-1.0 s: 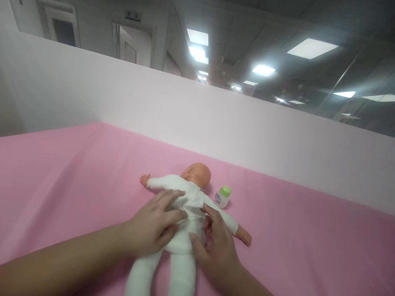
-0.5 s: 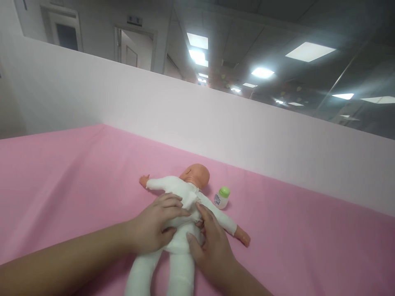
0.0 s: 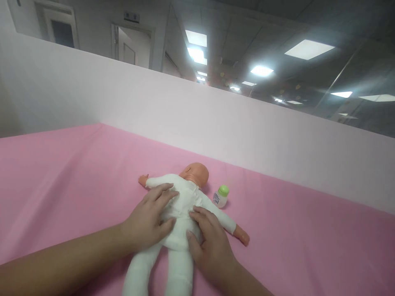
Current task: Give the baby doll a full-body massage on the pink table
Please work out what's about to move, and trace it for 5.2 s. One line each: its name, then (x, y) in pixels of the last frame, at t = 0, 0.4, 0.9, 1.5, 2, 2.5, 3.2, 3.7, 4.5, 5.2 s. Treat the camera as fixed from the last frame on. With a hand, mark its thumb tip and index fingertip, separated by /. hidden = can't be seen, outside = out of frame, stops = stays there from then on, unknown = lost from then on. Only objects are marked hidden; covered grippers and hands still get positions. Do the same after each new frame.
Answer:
baby doll with white cloth body: (183, 215) (183, 216) (183, 216) (183, 217) (183, 217) (182, 218) (179, 225) (178, 225) (178, 232) (178, 233)
left hand: (169, 216)/(178, 195) (169, 221)/(186, 204) (170, 220)/(180, 197) (174, 243)/(172, 247) (175, 241)/(179, 248) (176, 237)/(181, 240) (174, 235)/(172, 245) (175, 230)/(184, 228) (177, 229)/(178, 226) (176, 229)/(187, 214)
right hand: (192, 234)/(190, 216) (192, 234)/(188, 219) (192, 234)/(187, 218) (186, 248)/(184, 253) (191, 247)/(190, 252) (188, 245)/(184, 247) (186, 241)/(183, 248) (188, 239)/(182, 226) (190, 238)/(185, 224) (188, 239)/(184, 219)

